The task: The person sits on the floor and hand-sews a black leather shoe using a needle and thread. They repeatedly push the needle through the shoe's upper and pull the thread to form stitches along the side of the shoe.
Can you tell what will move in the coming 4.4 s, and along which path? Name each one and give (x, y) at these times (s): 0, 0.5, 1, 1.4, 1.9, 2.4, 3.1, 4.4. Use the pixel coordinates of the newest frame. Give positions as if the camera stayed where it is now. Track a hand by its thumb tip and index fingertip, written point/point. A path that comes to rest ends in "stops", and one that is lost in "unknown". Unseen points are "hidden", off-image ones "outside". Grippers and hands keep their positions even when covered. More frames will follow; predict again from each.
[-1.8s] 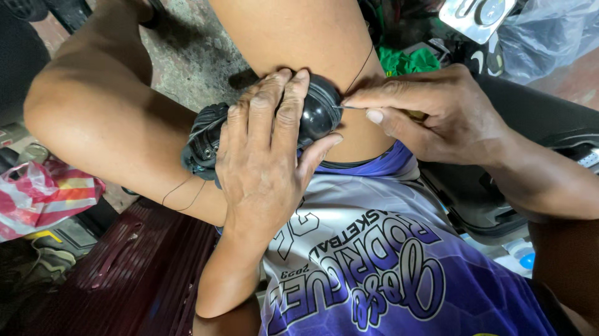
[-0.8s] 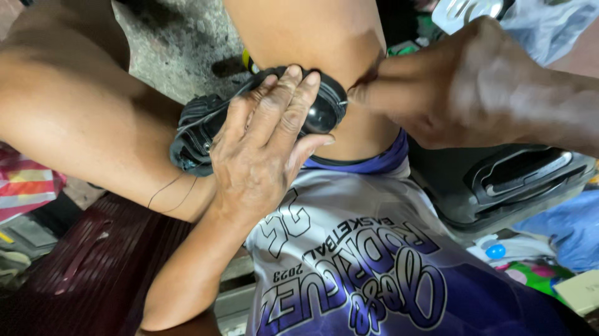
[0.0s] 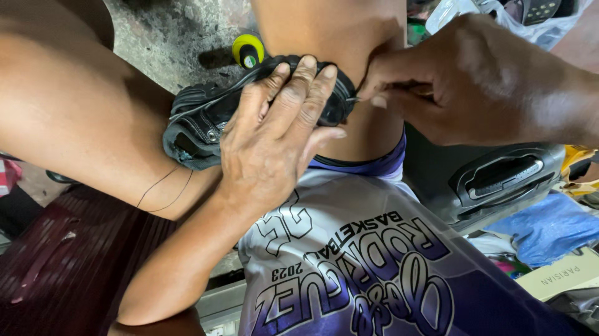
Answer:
black leather shoe: (257, 114) (250, 114) (250, 113) (242, 116) (294, 100) (238, 150) (275, 119) (278, 118)
yellow-handled sewing awl: (407, 91) (384, 104) (390, 105) (410, 91) (432, 76) (432, 88) (432, 111) (432, 111)
black sewing thread: (164, 194) (164, 194) (164, 194) (164, 194) (150, 212) (151, 222) (153, 235) (154, 230)
left hand: (339, 133)/(331, 69) (333, 143)/(326, 62) (332, 136)/(323, 64) (336, 139)/(322, 59) (217, 198)/(188, 193) (170, 212)/(165, 197) (216, 200)/(191, 198) (239, 180)/(249, 172)
right hand: (394, 101)/(383, 93) (387, 115)/(371, 100) (389, 102)/(377, 96) (368, 100)/(371, 95) (414, 78)/(418, 76) (350, 146)/(330, 141) (361, 152)/(337, 148) (365, 156)/(337, 157)

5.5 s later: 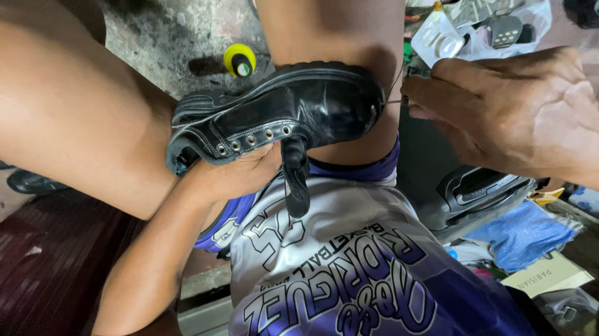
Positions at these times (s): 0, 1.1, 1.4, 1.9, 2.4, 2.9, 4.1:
black leather shoe: (278, 114) (279, 112) (271, 117) (340, 111) (334, 117) (345, 124) (284, 121)
yellow-handled sewing awl: (416, 101) (415, 101) (462, 83) (500, 92) (493, 98) (483, 103) hidden
black sewing thread: (395, 84) (388, 89) (388, 95) (405, 96) (425, 95) (429, 88) hidden
left hand: (284, 135)/(294, 126) (283, 132)/(291, 118) (265, 141)/(270, 127) (342, 170)/(335, 150) (436, 117)/(438, 92) (427, 95)/(443, 84) (423, 132)/(439, 56)
right hand: (434, 115)/(411, 92) (394, 106)/(419, 95) (396, 102)/(453, 82) (445, 121)/(503, 98) (430, 121)/(491, 99) (415, 146)/(418, 82) (523, 41)/(529, 18)

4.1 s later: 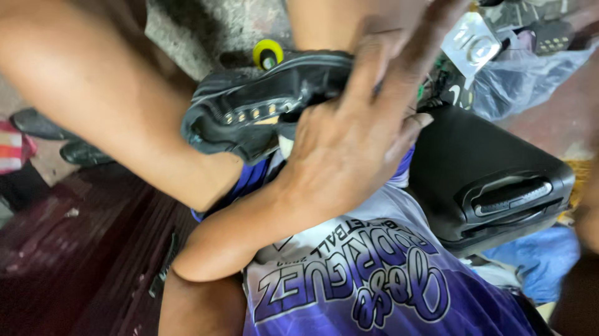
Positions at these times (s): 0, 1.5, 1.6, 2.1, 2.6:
black leather shoe: (281, 101) (299, 93) (299, 92) (299, 84) (294, 91)
yellow-handled sewing awl: hidden (421, 78) (423, 74) (425, 79) (462, 90)
black sewing thread: hidden (199, 165) (198, 167) (193, 170) (185, 176)
left hand: (418, 120)/(421, 38) (128, 177)/(128, 213) (141, 179)/(133, 200) (281, 118)/(275, 125) (275, 111)/(278, 102)
right hand: (539, 34)/(544, 9) (370, 104)/(405, 44) (370, 102)/(405, 44) (364, 108)/(402, 51) (409, 130)/(448, 14)

